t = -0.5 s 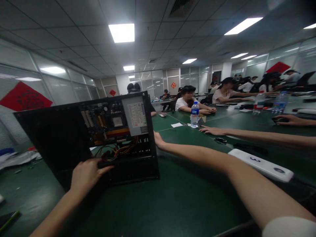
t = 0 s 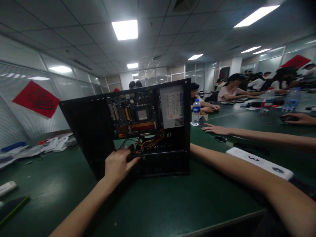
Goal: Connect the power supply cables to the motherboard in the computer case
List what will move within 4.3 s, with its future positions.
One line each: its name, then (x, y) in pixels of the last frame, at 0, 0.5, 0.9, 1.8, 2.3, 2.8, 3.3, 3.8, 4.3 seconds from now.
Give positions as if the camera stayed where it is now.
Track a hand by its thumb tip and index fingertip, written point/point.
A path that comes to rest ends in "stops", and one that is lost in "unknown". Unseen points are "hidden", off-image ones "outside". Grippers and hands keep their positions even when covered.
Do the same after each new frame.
black open computer case: (134, 130) (131, 131) (125, 134) stops
multicolored power cable bundle with connector: (144, 144) (140, 144) (136, 138) (138, 132) (138, 129) (134, 125) (132, 123) (135, 130) (138, 136)
left hand: (137, 156)/(130, 157) (132, 153)/(134, 152) (136, 132)/(137, 134) (129, 152)/(139, 119) (127, 140)/(133, 117) (124, 136)/(128, 113) (124, 133)/(127, 114) (127, 133)/(129, 117) (130, 127)/(134, 125)

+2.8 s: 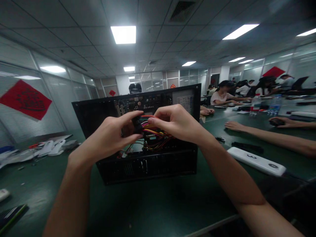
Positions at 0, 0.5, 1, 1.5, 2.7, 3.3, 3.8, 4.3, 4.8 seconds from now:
multicolored power cable bundle with connector: (148, 125) (144, 124) (145, 131) (145, 137) (149, 143) stops
left hand: (142, 135)/(144, 114) (141, 132)/(141, 115) (141, 133)/(141, 118) (139, 128)/(142, 126) (145, 139)/(146, 140) (145, 137)/(147, 139) stops
right hand: (145, 122)/(154, 129) (143, 127)/(154, 134) (149, 119)/(140, 118) (151, 126)/(148, 127) (161, 138)/(158, 138) (154, 134)/(151, 135) stops

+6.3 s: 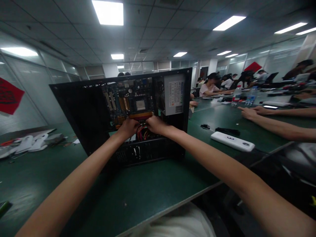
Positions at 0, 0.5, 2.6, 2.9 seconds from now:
black open computer case: (131, 118) (131, 118) (107, 131) (87, 134)
multicolored power cable bundle with connector: (142, 132) (142, 132) (148, 127) (148, 127)
left hand: (138, 126)/(141, 128) (138, 126)/(140, 129) (110, 142)/(108, 148) (95, 139)/(88, 140)

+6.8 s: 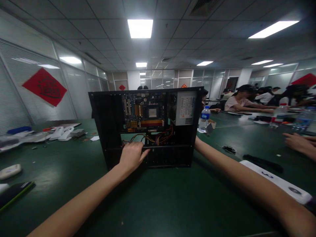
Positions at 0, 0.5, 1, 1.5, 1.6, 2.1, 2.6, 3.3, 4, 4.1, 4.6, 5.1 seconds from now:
multicolored power cable bundle with connector: (158, 139) (155, 140) (147, 136) (146, 135) (145, 138) (147, 141) (145, 140) (149, 133) (148, 135) (148, 135) (156, 135) (154, 137)
left hand: (148, 149)/(141, 150) (151, 146)/(143, 151) (145, 134)/(146, 131) (142, 136)/(144, 132) (142, 135)/(144, 131) (145, 140)/(151, 124) (145, 136)/(153, 113) (146, 129)/(153, 107) (146, 128)/(152, 112) (147, 128)/(152, 112) (147, 129)/(152, 108) (148, 128)/(152, 107)
right hand: (184, 116)/(183, 118) (157, 137)/(155, 139) (149, 141)/(151, 142) (147, 121)/(153, 129) (148, 128)/(155, 133) (145, 134)/(152, 138) (146, 125)/(151, 131) (147, 121)/(149, 125) (144, 129)/(142, 126) (144, 128)/(142, 126) (144, 127)/(143, 125) (145, 127)/(145, 125)

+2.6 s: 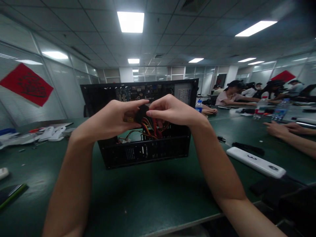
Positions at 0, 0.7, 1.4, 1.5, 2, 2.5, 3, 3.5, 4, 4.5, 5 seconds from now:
left hand: (145, 127)/(151, 104) (145, 120)/(151, 98) (145, 120)/(149, 104) (145, 119)/(149, 104) (146, 120)/(150, 100) (146, 119)/(149, 99) (144, 119)/(150, 101) (145, 116)/(148, 100) (143, 115)/(147, 100) (144, 119)/(143, 102) (143, 120)/(144, 107)
right hand: (145, 116)/(150, 122) (146, 112)/(147, 116) (142, 120)/(140, 118) (142, 119)/(141, 118) (143, 118)/(142, 116) (144, 118)/(143, 116) (144, 117)/(141, 115) (145, 114)/(142, 112) (143, 115)/(136, 109) (150, 107)/(138, 96) (149, 114)/(141, 111)

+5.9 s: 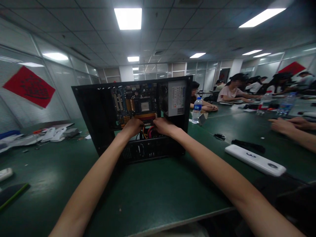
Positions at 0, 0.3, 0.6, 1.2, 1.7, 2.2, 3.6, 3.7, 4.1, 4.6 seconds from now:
right hand: (155, 127)/(154, 125) (155, 128)/(155, 127) (155, 129)/(155, 128) (155, 128)/(154, 127) (149, 125)/(147, 125) (149, 125)/(146, 124) (153, 125)/(152, 126) stops

